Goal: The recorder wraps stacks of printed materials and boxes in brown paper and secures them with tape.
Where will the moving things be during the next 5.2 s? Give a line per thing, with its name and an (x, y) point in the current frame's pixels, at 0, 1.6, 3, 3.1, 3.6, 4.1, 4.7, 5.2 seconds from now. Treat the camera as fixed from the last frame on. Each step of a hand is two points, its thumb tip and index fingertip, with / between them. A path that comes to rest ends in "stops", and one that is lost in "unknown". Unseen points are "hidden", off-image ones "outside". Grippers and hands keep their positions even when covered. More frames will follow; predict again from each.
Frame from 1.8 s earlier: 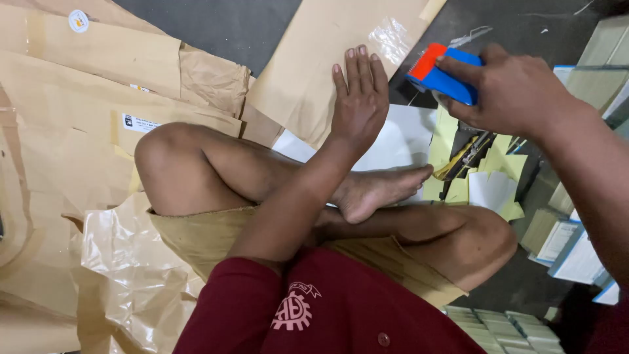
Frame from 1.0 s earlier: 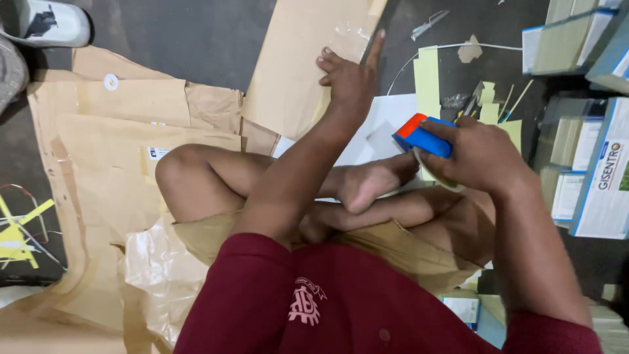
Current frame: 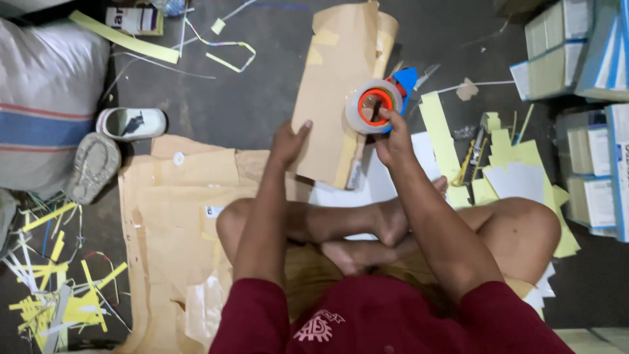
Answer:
brown paper-wrapped package: (341, 93) (345, 110) stops
red and blue tape dispenser: (381, 101) (386, 173) (390, 108) (390, 106) (419, 145) (457, 191) (505, 118) (479, 99)
left hand: (309, 122)/(297, 123) (357, 138)/(362, 150) unknown
right hand: (386, 110)/(380, 101) (388, 201)/(388, 149) (376, 114)/(381, 91) (379, 114)/(383, 94) (393, 146)/(401, 118) (387, 164)/(404, 157) (493, 130)/(503, 96) (442, 112)/(456, 82)

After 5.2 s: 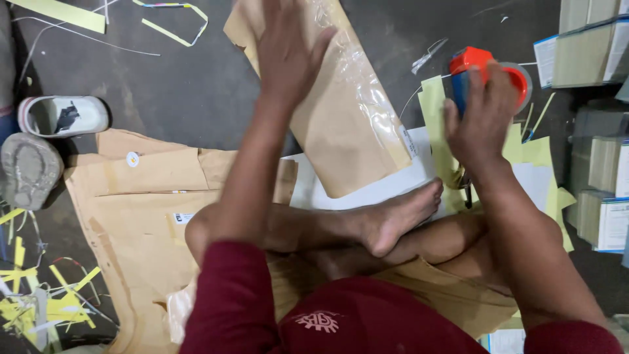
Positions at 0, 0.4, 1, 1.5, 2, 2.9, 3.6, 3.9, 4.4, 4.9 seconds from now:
brown paper-wrapped package: (329, 87) (321, 91) (327, 99) (327, 128) (328, 108) (326, 105) (321, 59) (321, 67) (326, 74) (321, 68)
left hand: (328, 34)/(290, 1) (300, 104)/(277, 101) (296, 126)/(286, 119) (307, 192)/(311, 169) (310, 181)/(314, 161) (303, 129)/(310, 137) (314, 134)/(315, 138) (318, 141)/(319, 140) (334, 157)/(337, 148) (327, 160)/(343, 160)
right hand: (443, 106)/(465, 71) (361, 90)/(358, 68) (390, 112)/(372, 108) (390, 168)/(371, 157) (358, 181)/(347, 154) (370, 125)/(360, 129) (356, 137)/(358, 130) (361, 134)/(365, 141) (365, 149)/(367, 161) (364, 146)/(362, 162)

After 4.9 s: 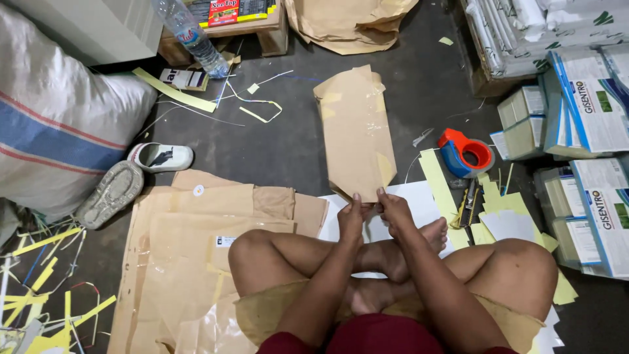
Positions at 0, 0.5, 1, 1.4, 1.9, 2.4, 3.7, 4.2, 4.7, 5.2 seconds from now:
brown paper-wrapped package: (356, 130) (358, 147) (355, 155) (356, 151) (355, 149) (357, 155) (358, 157) stops
left hand: (354, 194)/(365, 198) (335, 177)/(338, 182) (353, 194)/(358, 199) (353, 160)/(342, 138) (358, 177)/(349, 140) (362, 174)/(350, 138) (355, 180)/(347, 141) stops
right hand: (381, 189)/(379, 203) (389, 172)/(391, 180) (372, 200)/(372, 209) (375, 164)/(373, 146) (371, 178)/(361, 153) (378, 181)/(382, 185) (368, 191)/(367, 198) (335, 215)/(337, 193) (373, 201)/(377, 189) (366, 218)/(365, 209)

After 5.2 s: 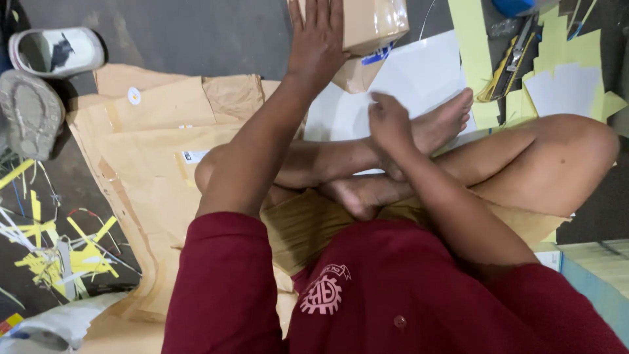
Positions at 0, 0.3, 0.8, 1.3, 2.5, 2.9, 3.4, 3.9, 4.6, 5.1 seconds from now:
brown paper-wrapped package: (356, 22) (356, 18) (352, 8) outside (348, 13) (344, 11) outside (328, 7) (349, 24) (349, 24)
red and blue tape dispenser: (519, 5) (519, 5) (519, 5) (519, 5) (389, 125) (369, 109) (359, 83) (353, 85) (463, 82) (390, 163)
left hand: (351, 52)/outside (353, 55)/outside (350, 53)/outside (335, 38)/outside (344, 52)/outside (339, 49)/outside (333, 61)/outside (343, 59)/outside (353, 24)/outside (365, 126)/(366, 144)
right hand: (372, 109)/(371, 95) (368, 77)/(367, 80) (361, 56)/(355, 59) (402, 46)/(390, 43) (418, 106)/(387, 106) (369, 105)/(361, 100) (357, 83)/(347, 81) (363, 80)/(348, 75) (477, 91)/(467, 62) (389, 188)/(390, 123)

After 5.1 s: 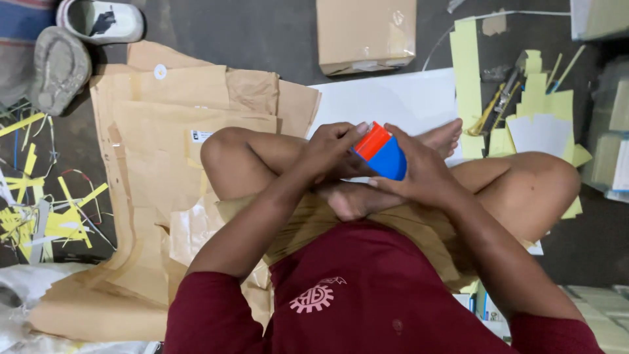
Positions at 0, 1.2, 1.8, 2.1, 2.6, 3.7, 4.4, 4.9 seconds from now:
brown paper-wrapped package: (367, 31) (367, 31) (367, 31) (367, 31) (375, 25) (361, 1) (361, 1) outside
red and blue tape dispenser: (380, 152) (393, 86) (391, 89) (390, 88) (458, 58) (506, 41) (511, 42) (511, 42)
left hand: (364, 125)/(362, 144) (317, 74)/(318, 69) (321, 68)/(313, 56) (334, 31)/(327, 4) (375, 76)/(368, 1) (385, 75)/outside (319, 7)/(285, 3) (303, 18)/(309, 32)
right hand: (377, 183)/(386, 126) (384, 118)/(370, 81) (382, 123)/(369, 84) (382, 121)/(368, 85) (439, 95)/(430, 62) (465, 56)/(504, 10) (388, 71)/(410, 34) (346, 102)/(351, 85)

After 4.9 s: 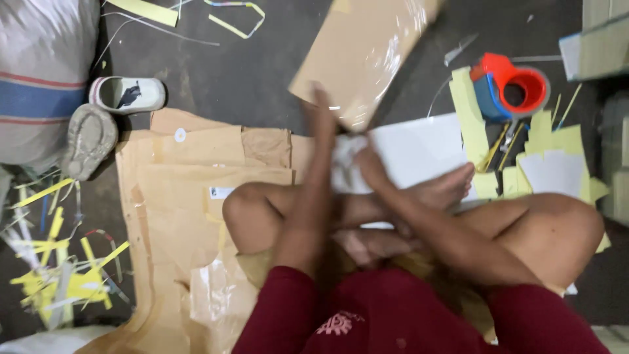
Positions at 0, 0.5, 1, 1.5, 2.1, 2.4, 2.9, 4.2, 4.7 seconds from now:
brown paper-wrapped package: (366, 49) (345, 62) (363, 86) (366, 102) (369, 84) (369, 82) (368, 80) (372, 98) (370, 106)
left hand: (309, 84)/(315, 92) (334, 106)/(319, 117) (326, 64)/(319, 54) (341, 152)/(349, 147) (353, 143)/(354, 138) (353, 145)/(352, 141) (353, 143)/(360, 144) (311, 123)/(340, 120) (332, 163)/(334, 161)
right hand: (354, 153)/(358, 137) (340, 11)/(353, 16) (410, 61)/(405, 53) (370, 169)/(367, 162) (377, 137)/(366, 139) (369, 141)/(367, 141) (360, 144)/(358, 145) (439, 121)/(413, 115) (421, 155)/(405, 137)

